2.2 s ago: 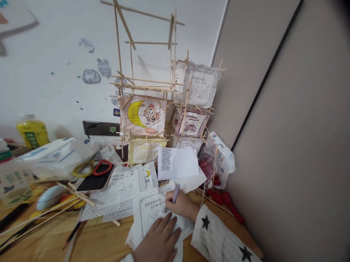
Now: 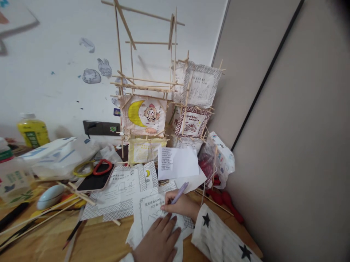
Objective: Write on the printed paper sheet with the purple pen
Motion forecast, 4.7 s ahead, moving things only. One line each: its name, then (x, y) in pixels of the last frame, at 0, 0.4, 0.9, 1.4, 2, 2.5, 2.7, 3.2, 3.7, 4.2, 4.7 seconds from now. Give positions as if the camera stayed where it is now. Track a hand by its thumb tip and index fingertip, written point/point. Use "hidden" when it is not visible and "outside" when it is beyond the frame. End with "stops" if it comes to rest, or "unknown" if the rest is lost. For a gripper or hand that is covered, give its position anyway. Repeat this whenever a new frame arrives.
right hand: (161, 210)/(168, 208) (162, 209)/(168, 210) (164, 205)/(170, 207) (166, 204)/(172, 206) (167, 203)/(173, 205) (169, 202)/(174, 204) (169, 202)/(174, 203) (169, 202)/(174, 204) (167, 202)/(173, 204) (166, 203)/(172, 206) (164, 205)/(170, 208)

